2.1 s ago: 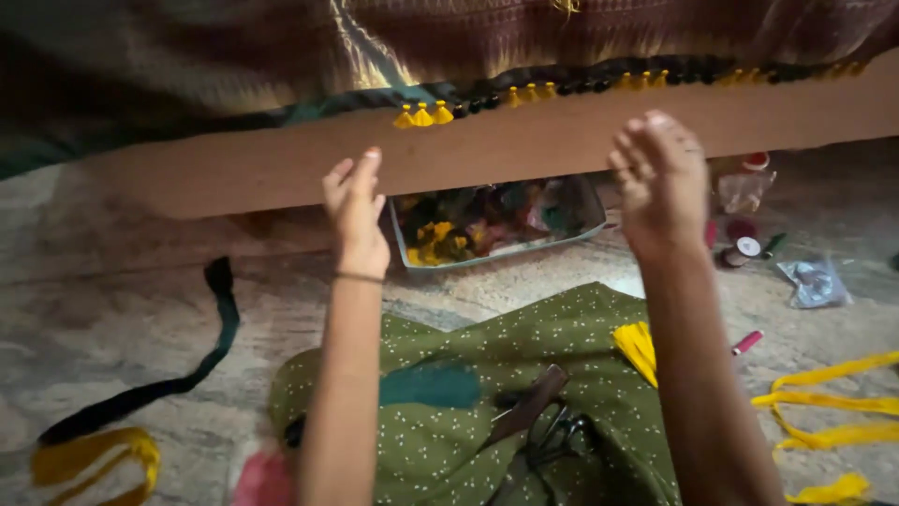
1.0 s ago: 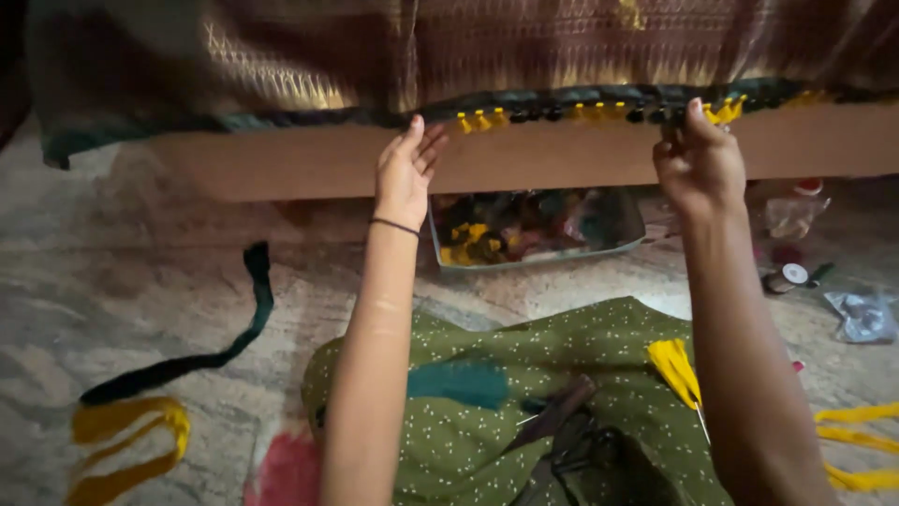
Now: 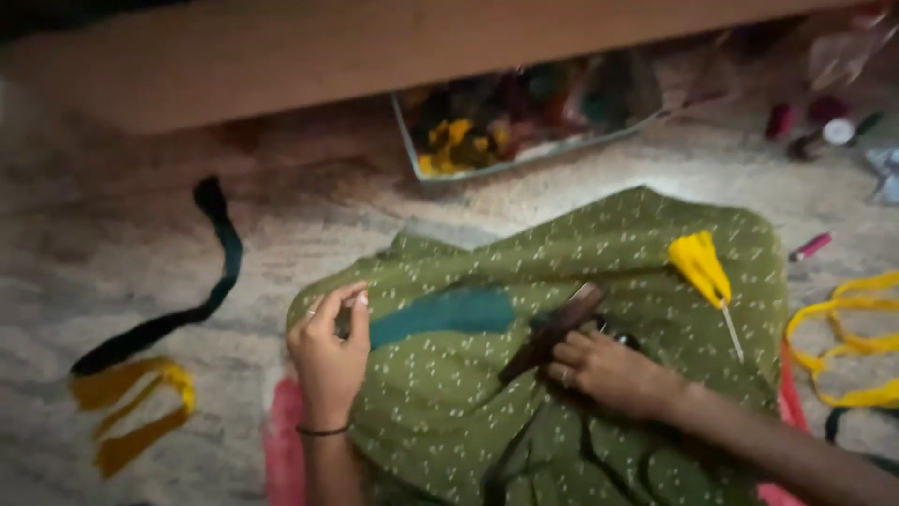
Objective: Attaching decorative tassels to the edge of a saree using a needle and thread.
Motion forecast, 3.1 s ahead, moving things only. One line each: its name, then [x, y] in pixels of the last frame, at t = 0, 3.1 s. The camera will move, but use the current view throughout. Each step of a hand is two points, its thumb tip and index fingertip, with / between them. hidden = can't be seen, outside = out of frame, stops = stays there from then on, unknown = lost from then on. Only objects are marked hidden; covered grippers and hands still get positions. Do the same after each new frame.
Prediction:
left hand: [359, 298]/[356, 287] [467, 71]/[464, 56]
right hand: [579, 390]/[549, 372] [661, 494]/[666, 491]

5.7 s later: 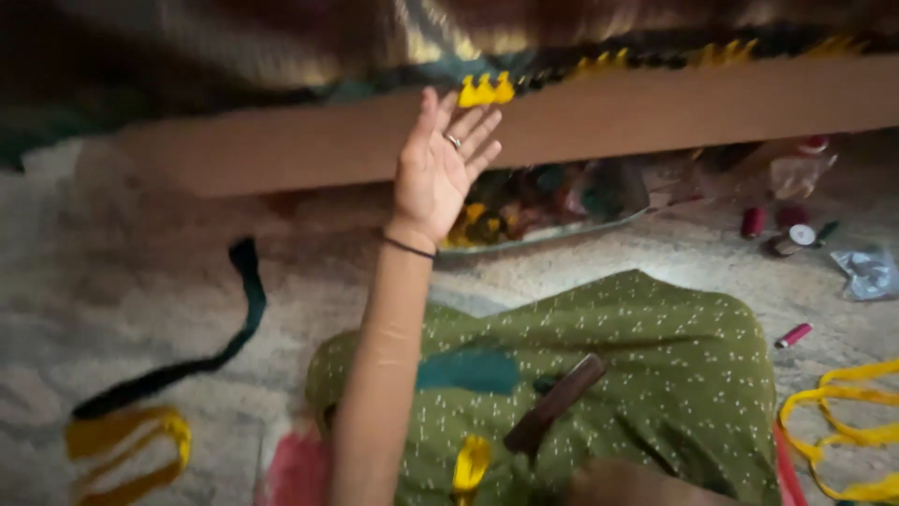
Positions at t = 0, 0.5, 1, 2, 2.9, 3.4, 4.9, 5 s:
maroon and gold saree: [449, 39] [449, 39] [449, 39] outside stops
dark green thread bundle: [457, 371] [457, 371] [514, 341] [484, 201] [485, 202] [491, 212] [487, 211] [483, 212]
needle with green thread loop: hidden [334, 371] [402, 341] hidden hidden hidden hidden hidden
left hand: [414, 98]/[468, 82] [246, 398]/[251, 385] [311, 344]/[319, 332] [463, 106]/[469, 105] [462, 112]/[466, 111] [462, 108]/[458, 121] stops
right hand: outside [349, 433]/[329, 417] [420, 352]/[408, 335] [484, 131]/[479, 129] [479, 128]/[471, 119] [482, 138]/[478, 133] stops

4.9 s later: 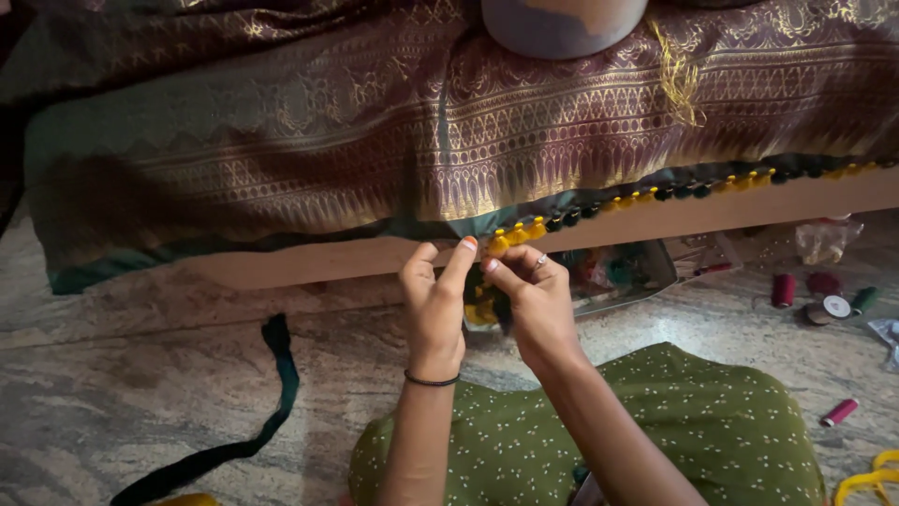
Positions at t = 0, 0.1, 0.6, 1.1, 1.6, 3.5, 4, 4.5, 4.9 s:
maroon and gold saree: [447, 129] [447, 131] [449, 130] [449, 131] [448, 128] [464, 133] [467, 136] [464, 141] [473, 138]
dark green thread bundle: [500, 309] [496, 310] [499, 304] [498, 313] [490, 306] [534, 213] [573, 208] [656, 197] [566, 368]
needle with green thread loop: hidden hidden [475, 253] [476, 248] [477, 230] [548, 45] [581, 229] [611, 395] outside
left hand: [468, 242]/[466, 252] [468, 242]/[467, 249] [466, 242]/[466, 247] [469, 242]/[467, 250] [468, 241]/[472, 243] [484, 250]/[510, 231] [492, 250]/[512, 233] [510, 254]/[509, 234] [502, 269]/[477, 258]
right hand: [488, 264]/[487, 261] [488, 265]/[487, 260] [485, 263]/[483, 258] [485, 265]/[483, 262] [495, 256]/[498, 244] outside unknown

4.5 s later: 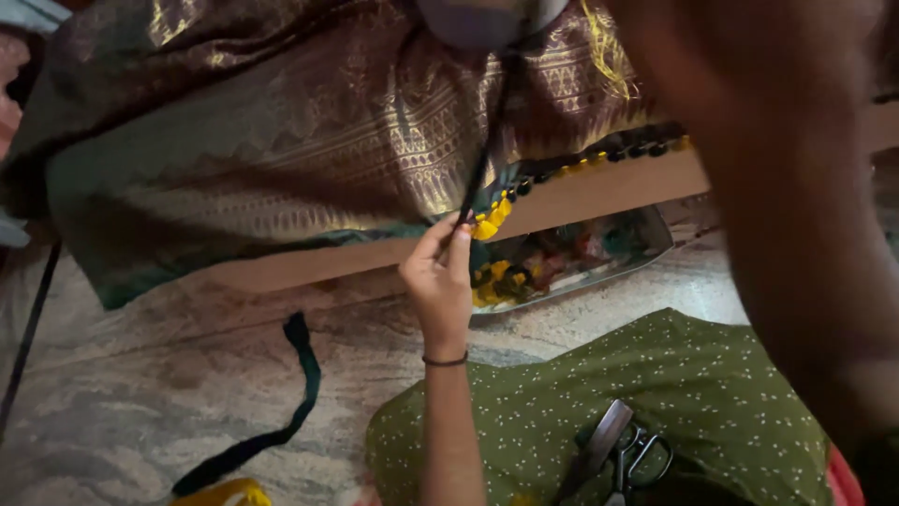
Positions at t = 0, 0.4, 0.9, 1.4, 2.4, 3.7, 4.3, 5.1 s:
maroon and gold saree: [414, 126] [421, 123] [421, 128] [432, 126] [444, 125] [448, 132] [437, 131] [444, 134]
dark green thread bundle: [485, 155] [516, 329] [484, 283] [476, 275] [500, 266] [504, 253] [521, 273] [514, 278]
needle with green thread loop: [546, 342] [580, 464] hidden hidden [557, 379] stops
comb: [594, 450] [594, 450] [594, 450] [594, 450] [586, 322] [621, 236] [599, 257] [668, 203]
left hand: [465, 230]/[464, 211] [460, 245]/[435, 236] [454, 241]/[438, 248] [468, 246]/[468, 244] [476, 223]/[488, 224] [492, 227]/[490, 249] [484, 227]/[495, 240] [478, 232]/[492, 229]
right hand: outside/[879, 272] [606, 469]/[613, 487] [484, 287]/[483, 299] [476, 252]/[482, 259] [591, 334]/[552, 325] [563, 218]/[551, 221] [561, 241]/[551, 245] [576, 269]/[554, 250]

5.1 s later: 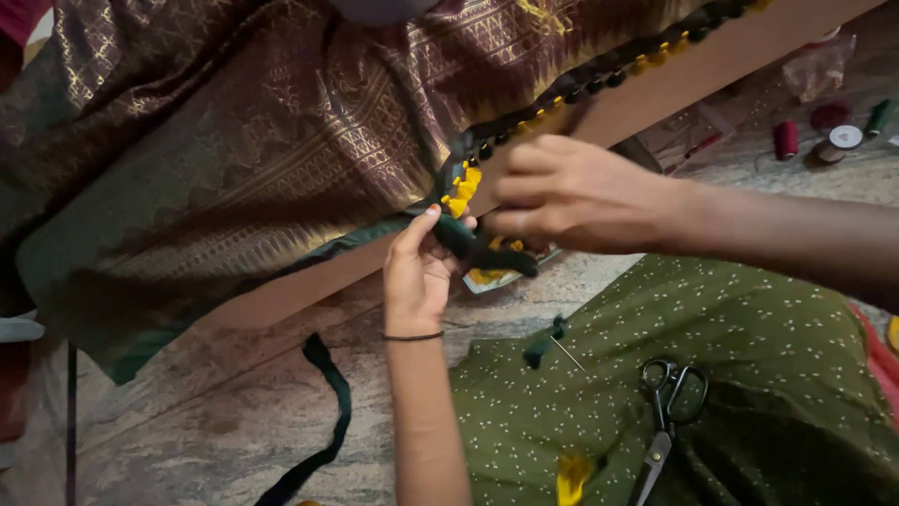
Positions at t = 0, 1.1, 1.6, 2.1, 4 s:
maroon and gold saree: [365, 126] [354, 119] [367, 116] [347, 105] [378, 106]
dark green thread bundle: [478, 250] [464, 267] [442, 248] [385, 230] hidden
comb: [569, 134] [588, 391] stops
left hand: [429, 215]/[443, 207] [437, 237]/[431, 217] [433, 220]/[448, 226] [389, 228]/[388, 222] [401, 226]/[396, 221]
right hand: [528, 225]/[500, 212] [431, 222]/[440, 226] [446, 237]/[444, 246] [570, 28]/[560, 14] unknown

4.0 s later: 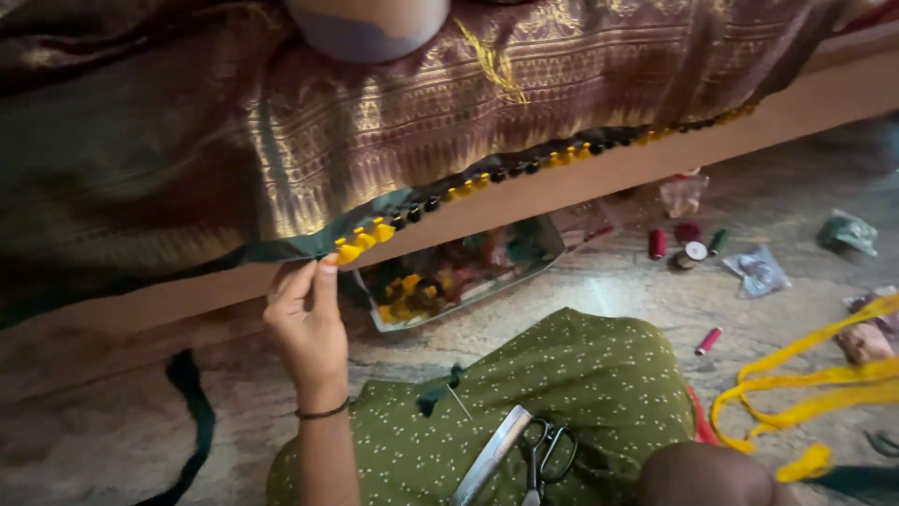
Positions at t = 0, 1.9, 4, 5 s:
maroon and gold saree: [330, 141] [292, 140] [297, 153] [290, 149]

